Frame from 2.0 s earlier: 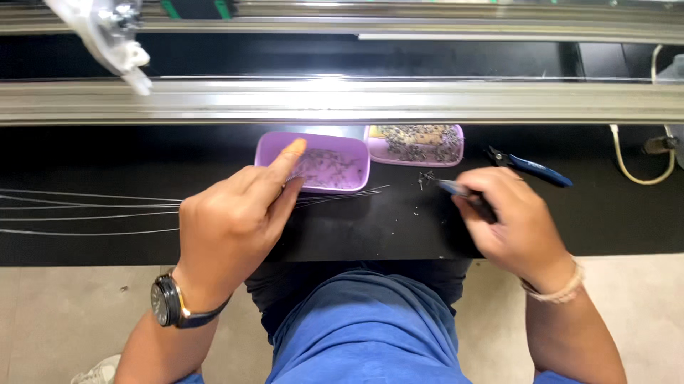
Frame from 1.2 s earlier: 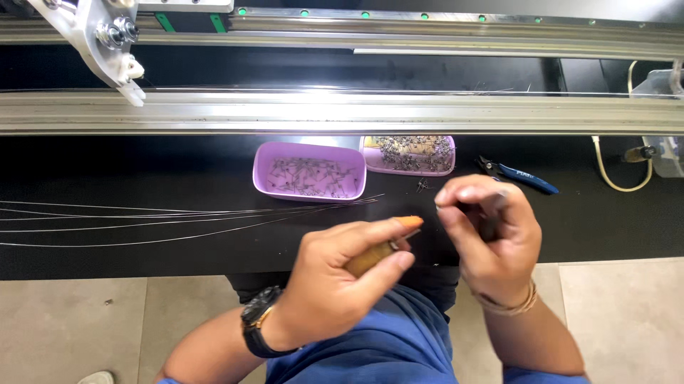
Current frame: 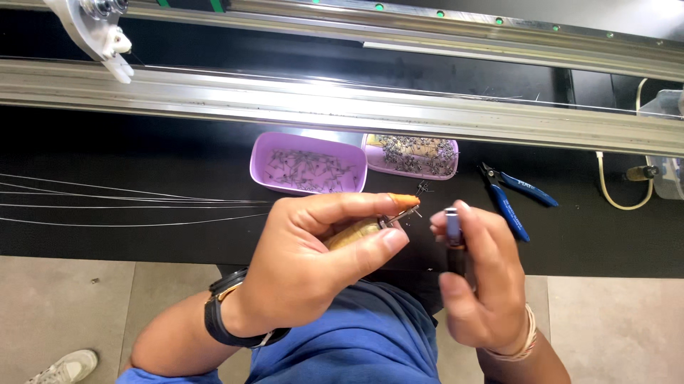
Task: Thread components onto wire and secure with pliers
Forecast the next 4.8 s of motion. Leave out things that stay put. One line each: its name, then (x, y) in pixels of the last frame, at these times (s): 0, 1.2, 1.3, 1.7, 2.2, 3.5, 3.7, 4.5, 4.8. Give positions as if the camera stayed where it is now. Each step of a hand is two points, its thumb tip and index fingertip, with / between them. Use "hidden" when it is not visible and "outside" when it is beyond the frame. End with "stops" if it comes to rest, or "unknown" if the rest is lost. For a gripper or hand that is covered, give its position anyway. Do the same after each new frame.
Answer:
flat-nose pliers with dark handles: (455, 243) (453, 269) (452, 263) (442, 261) (439, 260) (446, 280) (457, 273) (437, 283) (432, 284)
wooden-handled awl: (356, 231) (347, 253) (349, 247) (368, 230) (365, 233) (345, 250) (346, 248) hidden hidden
small wire spring component: (415, 210) (423, 234) (424, 229) (416, 211) (413, 209) (419, 243) (416, 242) (360, 291) (358, 294)
left hand: (399, 239)/(408, 207) (398, 263)/(409, 231) (399, 254)/(410, 226) (394, 241)/(400, 224) (382, 248)/(401, 227) (404, 259)/(408, 246) (404, 262)/(404, 242) (354, 306)/(363, 279) (353, 309)/(358, 281)
right hand: (451, 276)/(462, 210) (461, 301)/(449, 238) (463, 296)/(448, 232) (433, 287)/(445, 237) (426, 278)/(449, 232) (453, 306)/(435, 250) (467, 306)/(445, 243) (450, 288)/(409, 282) (438, 283)/(400, 283)

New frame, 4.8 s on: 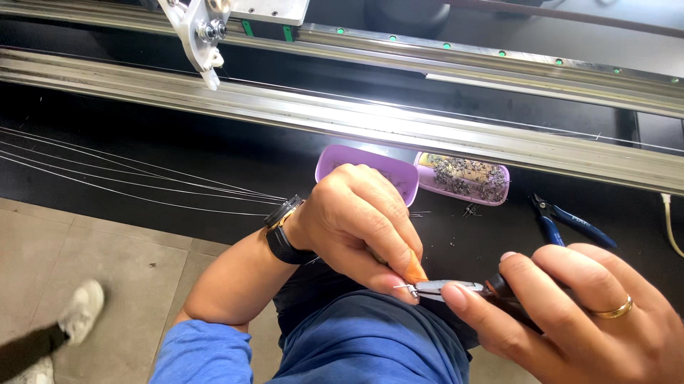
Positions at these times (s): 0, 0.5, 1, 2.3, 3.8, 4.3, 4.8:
flat-nose pliers with dark handles: (483, 290) (518, 262) (490, 249) (530, 225) (554, 352) (545, 339) (522, 272)
wooden-handled awl: hidden (386, 189) (397, 205) (361, 225) (451, 301) (439, 275) (416, 245)
small wire spring component: (411, 289) (447, 195) (462, 202) hidden hidden hidden hidden
small wire spring component: hidden hidden hidden hidden (514, 280) (498, 260) (481, 234)
left hand: (410, 299)/(415, 275) (440, 207)/(444, 185) (446, 220)/(459, 196) (379, 215)/(383, 199) (497, 314)/(513, 268) (486, 287)/(499, 253) (463, 261)/(471, 231)
right hand: (488, 291)/(452, 285) (516, 284)/(516, 225) (491, 282)/(493, 219) (524, 230)/(518, 216) (513, 294)/(547, 316) (511, 308)/(520, 303) (509, 306)/(535, 237)

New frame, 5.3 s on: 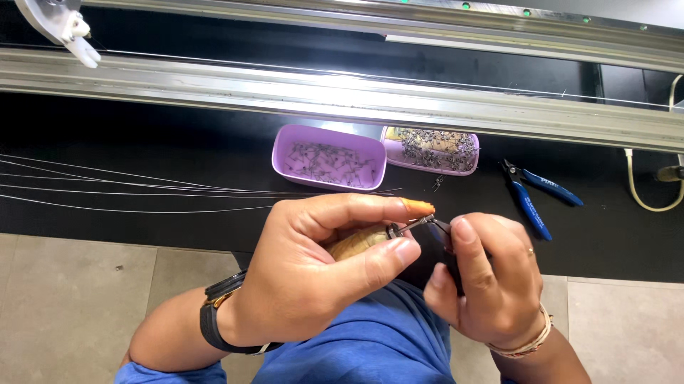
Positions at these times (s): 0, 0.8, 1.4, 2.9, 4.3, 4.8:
flat-nose pliers with dark handles: (450, 247) (456, 268) (445, 264) (466, 271) (400, 298) (517, 200)
wooden-handled awl: (360, 241) (354, 254) (368, 243) (340, 241) hidden hidden
small wire spring component: (429, 219) (429, 233) (421, 216) (400, 233) (296, 316) (324, 171)
left hand: (413, 249)/(421, 213) (406, 264)/(417, 231) (385, 262)/(410, 235) (398, 270)/(394, 230) (303, 331)/(301, 300) (311, 180)/(321, 155)
right hand: (440, 270)/(462, 226) (465, 297)/(453, 238) (430, 281)/(452, 233) (470, 314)/(459, 241) (412, 310)/(372, 299) (507, 203)/(506, 191)

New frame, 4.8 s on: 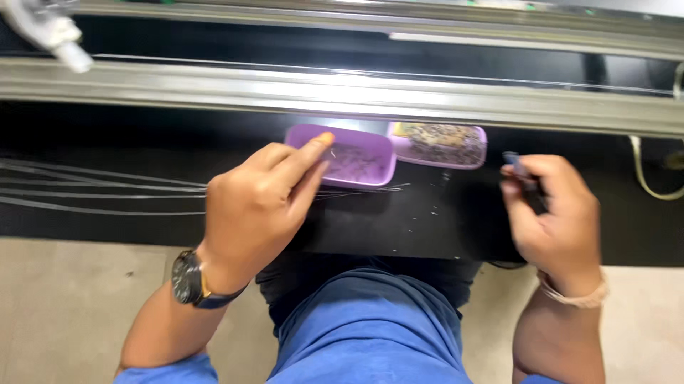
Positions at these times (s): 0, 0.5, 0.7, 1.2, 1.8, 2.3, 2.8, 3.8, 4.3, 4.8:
flat-nose pliers with dark handles: (524, 178) (496, 175) (496, 172) (481, 189) (503, 196) (491, 200) (466, 224) (464, 240) (473, 243) (460, 241)
wooden-handled awl: hidden (346, 193) (357, 201) (368, 234) (427, 232) (402, 222) (374, 210) (366, 217) (371, 229) (387, 218)
small wire spring component: hidden hidden hidden (458, 185) (475, 221) (466, 222) (442, 194) (434, 202) (444, 211) (438, 190)
left hand: (319, 161)/(328, 136) (375, 183)/(380, 150) (386, 196)/(392, 163) (401, 237)/(407, 196) (442, 234)/(470, 223) (448, 243)/(469, 222) (424, 220)/(437, 185) (416, 228)/(426, 198) (426, 235)/(435, 204) (405, 243)/(430, 208)
right hand: (514, 182)/(512, 170) (500, 175)/(482, 164) (502, 176)/(490, 167) (463, 187)/(465, 184) (480, 222)/(484, 197) (476, 219)/(471, 197) (455, 253)/(480, 197) (471, 270)/(463, 209) (475, 296)/(471, 212) (448, 260)/(472, 212)

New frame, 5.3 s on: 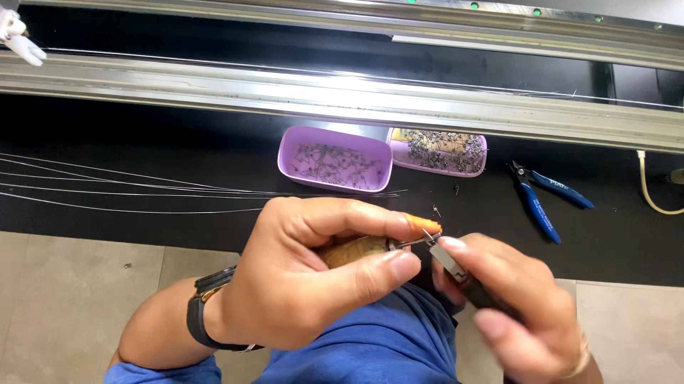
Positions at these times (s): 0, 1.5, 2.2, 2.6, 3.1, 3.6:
flat-nose pliers with dark handles: (465, 281) (464, 307) (403, 310) (412, 312) (449, 237) (423, 241)
wooden-handled awl: (356, 251) hidden hidden hidden (305, 209) (319, 218)
small wire spring component: (430, 238) (332, 309) (312, 332) (319, 336) (358, 188) (382, 200)
left hand: (410, 269)/(422, 233) (350, 320)/(336, 294) (302, 351)/(311, 319) (308, 356)/(316, 326) (360, 217)/(365, 183) (371, 228)/(377, 203)
right hand: (482, 317)/(448, 245) (471, 325)/(441, 300) (397, 303)/(365, 312) (402, 313)/(370, 319) (450, 272)/(448, 203) (430, 272)/(419, 211)

